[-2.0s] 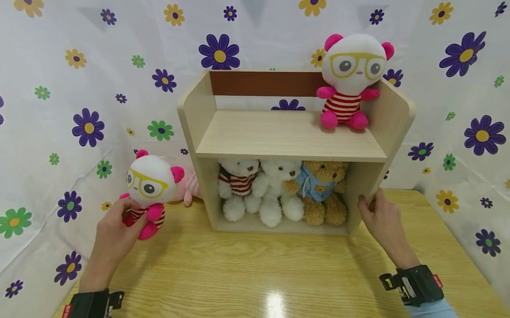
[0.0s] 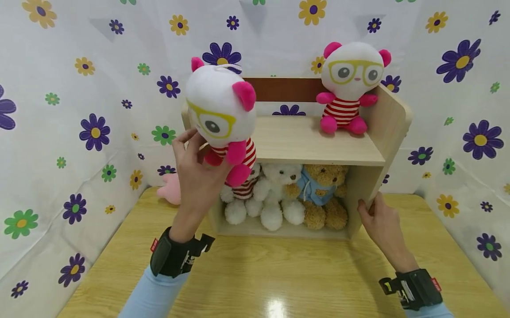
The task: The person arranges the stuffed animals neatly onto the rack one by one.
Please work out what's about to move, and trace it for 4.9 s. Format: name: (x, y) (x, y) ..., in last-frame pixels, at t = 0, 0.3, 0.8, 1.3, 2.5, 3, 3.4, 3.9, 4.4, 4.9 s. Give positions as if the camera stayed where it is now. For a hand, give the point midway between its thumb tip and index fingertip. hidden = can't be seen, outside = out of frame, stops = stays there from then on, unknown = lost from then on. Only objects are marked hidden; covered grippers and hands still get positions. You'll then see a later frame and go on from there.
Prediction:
white and pink panda plush with yellow glasses: (224, 124) (240, 105) (259, 92) (273, 84) (296, 82) stops
left hand: (220, 140) (231, 124) (250, 112) (264, 111) (281, 108) (282, 113) (278, 113) (283, 112) (299, 127) (320, 151)

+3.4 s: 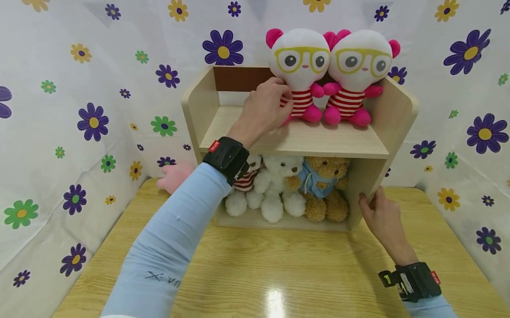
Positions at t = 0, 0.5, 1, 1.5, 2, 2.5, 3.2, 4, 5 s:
left hand: (280, 105) (285, 104) (302, 120) (323, 144) (330, 172) (321, 194) (277, 206) (237, 209) (189, 204)

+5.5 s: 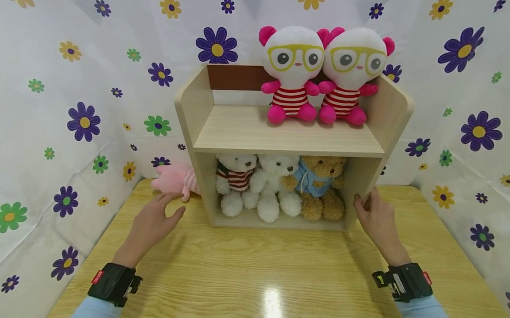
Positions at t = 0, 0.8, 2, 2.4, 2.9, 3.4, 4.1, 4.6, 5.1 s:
pink hippo plush with striped belly: (178, 179) (178, 179) (180, 184) (173, 191) (174, 190) (169, 194) (159, 200) stops
left hand: (180, 199) (187, 196) (180, 200) (151, 201) (172, 188) (166, 197) (150, 201) unknown

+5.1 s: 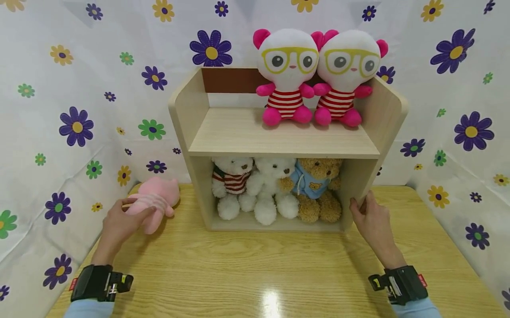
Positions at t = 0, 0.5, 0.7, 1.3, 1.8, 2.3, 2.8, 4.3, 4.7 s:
pink hippo plush with striped belly: (155, 201) (155, 191) (155, 189) (161, 197) (161, 201) (164, 206) stops
left hand: (143, 200) (151, 196) (154, 198) (165, 210) (159, 214) (163, 223) (159, 208) stops

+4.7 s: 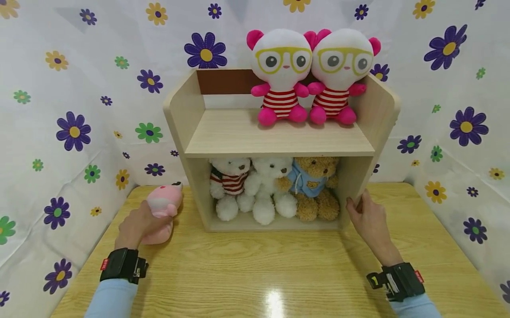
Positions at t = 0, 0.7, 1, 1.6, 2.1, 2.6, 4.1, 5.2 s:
pink hippo plush with striped belly: (163, 210) (151, 199) (138, 185) (125, 172) (136, 163) (189, 125) (218, 87) (218, 81)
left hand: (159, 208) (146, 200) (135, 189) (126, 182) (141, 179) (190, 156) (223, 119) (233, 128)

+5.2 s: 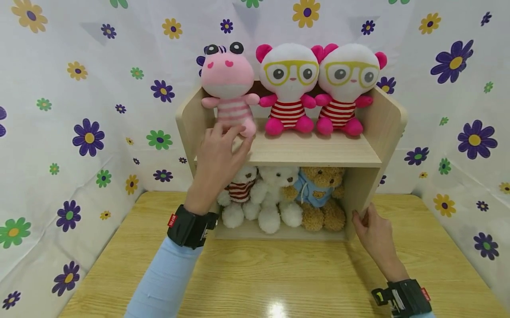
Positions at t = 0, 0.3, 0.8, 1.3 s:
left hand: (241, 136) (243, 154) (252, 208) (233, 235)

